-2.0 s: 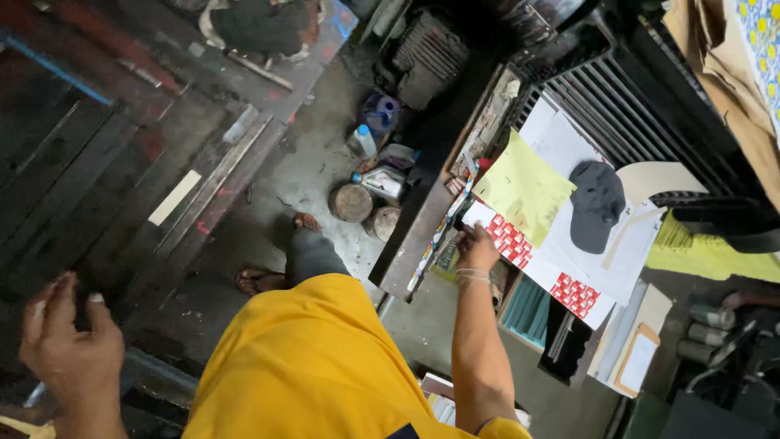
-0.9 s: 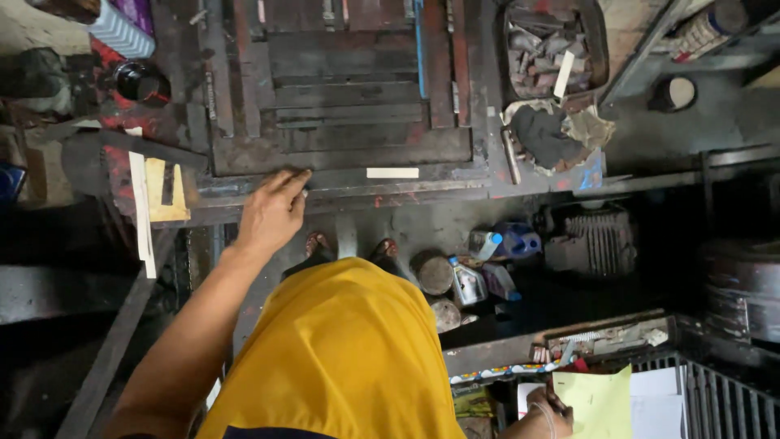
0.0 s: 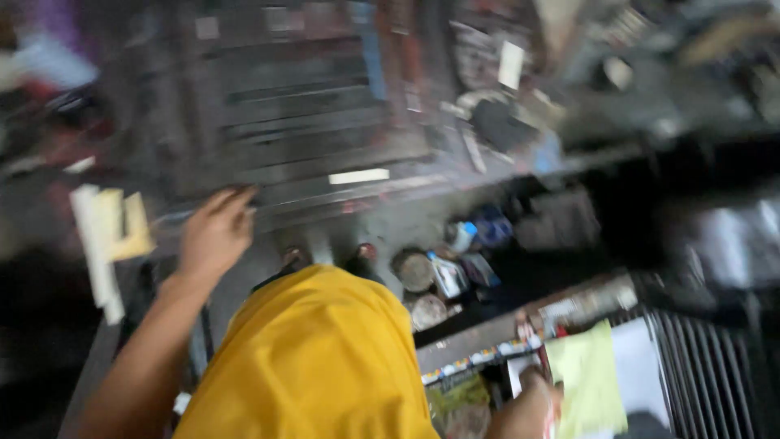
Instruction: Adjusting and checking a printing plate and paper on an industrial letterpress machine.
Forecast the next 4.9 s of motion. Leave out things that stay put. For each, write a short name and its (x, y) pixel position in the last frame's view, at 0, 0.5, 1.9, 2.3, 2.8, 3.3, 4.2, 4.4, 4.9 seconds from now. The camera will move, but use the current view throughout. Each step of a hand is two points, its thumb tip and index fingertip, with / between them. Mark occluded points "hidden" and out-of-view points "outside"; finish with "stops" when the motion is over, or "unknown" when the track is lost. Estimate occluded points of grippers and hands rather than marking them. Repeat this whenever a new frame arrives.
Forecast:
stained pale yellow paper sheet: (586, 383) (618, 391) (531, 103) (348, 49) (336, 82) (375, 112) (392, 36) (385, 9) (379, 0)
left hand: (250, 210)/(252, 188) (292, 187)/(298, 173) (333, 203)/(330, 137) (306, 112)/(298, 90) (302, 153)/(294, 145) (219, 73)/(198, 51) (309, 21)/outside (347, 19)/outside (333, 22)/outside
right hand: (531, 347)/(529, 352) (579, 375)/(573, 371) (412, 179)/(423, 162) (317, 154)/(322, 145) (385, 126)/(384, 120) (429, 96)/(428, 94) outside outside outside

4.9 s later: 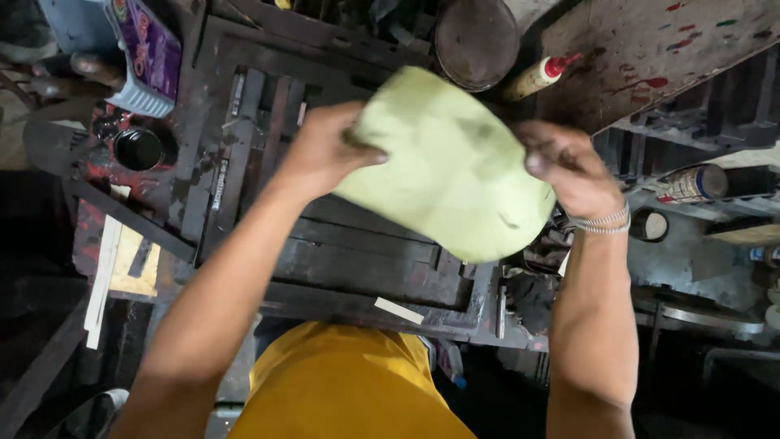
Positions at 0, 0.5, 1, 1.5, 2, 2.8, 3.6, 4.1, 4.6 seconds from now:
stained pale yellow paper sheet: (445, 165) (349, 226) (356, 203) (369, 155) (367, 156) (367, 155) (368, 158) (363, 151) (356, 131)
left hand: (388, 161)/(388, 130) (297, 216)/(291, 198) (294, 199)/(289, 178) (298, 149)/(287, 123) (299, 149)/(290, 123) (299, 153)/(289, 129) (299, 154)/(287, 127) (290, 143)/(283, 132) (289, 148)/(292, 148)
right hand: (530, 165)/(520, 156) (440, 206)/(443, 198) (454, 181)/(459, 178) (460, 124)/(465, 120) (459, 128)/(465, 123) (465, 129)/(467, 124) (461, 130)/(470, 123) (487, 134)/(489, 134) (440, 217)/(443, 209)

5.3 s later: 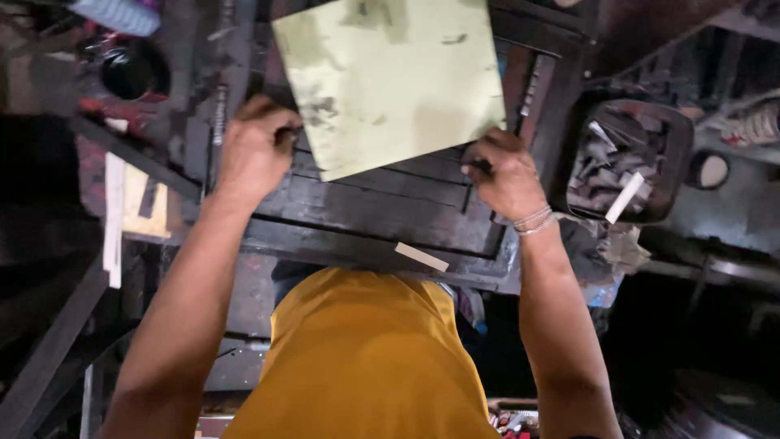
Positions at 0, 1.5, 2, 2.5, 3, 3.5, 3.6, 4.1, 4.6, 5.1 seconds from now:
stained pale yellow paper sheet: (390, 73) (390, 73) (390, 73) (390, 72) (355, 124) (359, 155) (361, 145) (386, 90) stops
left hand: (284, 137)/(289, 119) (296, 143)/(295, 130) (296, 143)/(297, 130) (317, 123)/(295, 118) (259, 137)/(243, 124) (260, 158)/(252, 137) (263, 147)/(255, 127) (292, 94)/(276, 84) (292, 104)/(284, 95) (298, 102)/(291, 94)
right hand: (464, 171)/(470, 162) (462, 174)/(464, 166) (462, 175)/(464, 166) (494, 109)/(510, 92) (455, 186)/(469, 151) (470, 129)/(481, 121) (478, 118)/(484, 116) (501, 53)/(509, 46) (497, 57)/(506, 50) (498, 56)/(512, 45)

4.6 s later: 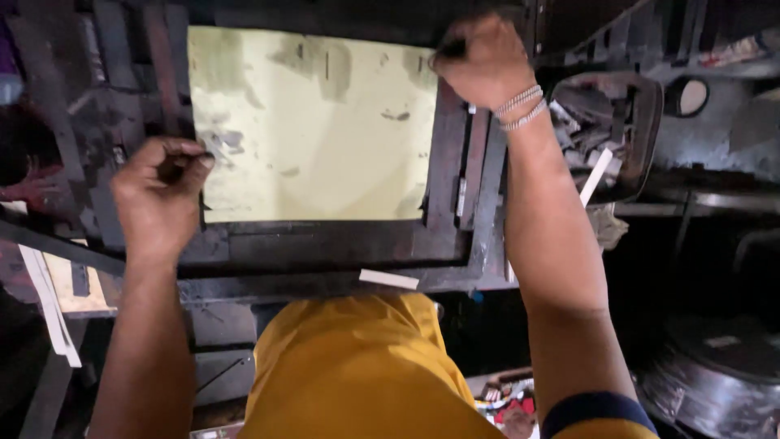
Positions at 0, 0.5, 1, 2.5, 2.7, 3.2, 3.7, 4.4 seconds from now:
stained pale yellow paper sheet: (313, 126) (318, 129) (316, 133) (318, 138) (319, 142) (321, 134) (315, 120) (273, 107)
left hand: (212, 163)/(199, 157) (217, 162)/(206, 156) (211, 169)/(200, 160) (212, 173)/(202, 164) (217, 177)/(207, 166) (218, 174)/(208, 164) (193, 155)/(181, 143) (110, 135)/(105, 120)
right hand: (438, 63)/(448, 50) (439, 62)/(453, 45) (436, 64)/(451, 45) (438, 67)/(450, 48) (441, 69)/(455, 47) (441, 62)/(451, 45) (435, 49)/(449, 34) (491, 78)/(491, 82)

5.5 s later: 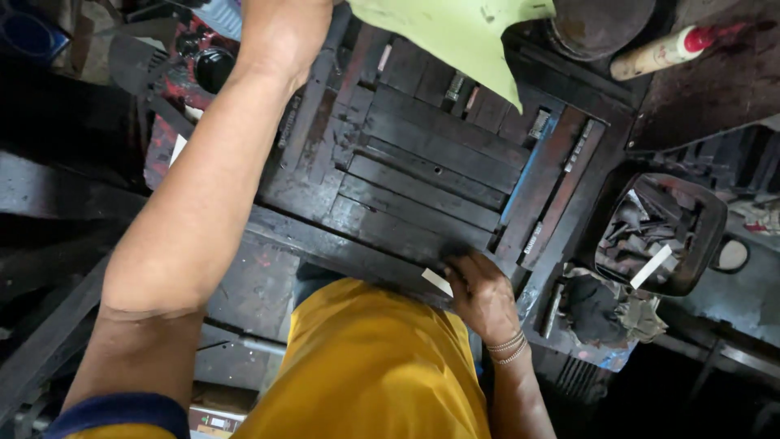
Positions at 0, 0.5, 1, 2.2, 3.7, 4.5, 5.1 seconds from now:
long dark spacer strip: hidden hidden hidden hidden (473, 232) (759, 247) hidden
right hand: (449, 269)/(449, 259) (450, 268)/(451, 260) (463, 271)/(468, 263) (665, 166)/(699, 178) (561, 279)/(561, 270) (741, 341)/(731, 326) (674, 208)/(702, 195)

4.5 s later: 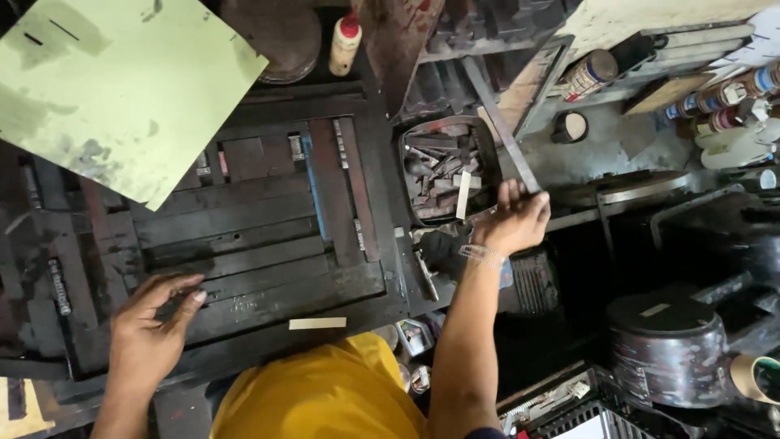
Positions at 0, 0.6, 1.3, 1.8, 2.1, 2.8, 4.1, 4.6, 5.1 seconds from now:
long dark spacer strip: hidden hidden hidden hidden (476, 82) (482, 90) (515, 108) (296, 259) (240, 238)
left hand: (200, 293)/(195, 275) (215, 288)/(209, 269) (204, 297)/(198, 276) (195, 301)/(189, 281) (198, 294)/(193, 274) (190, 294)/(186, 276) (180, 292)/(171, 271) (203, 296)/(169, 252) (163, 270)/(159, 249)
right hand: (547, 196)/(537, 190) (436, 141)/(446, 117) (471, 101)/(476, 106) (478, 96)/(487, 101) (482, 96)/(489, 99) (480, 114)/(491, 100) (568, 170)/(562, 165) (394, 236)/(388, 230) (313, 215)/(312, 208)

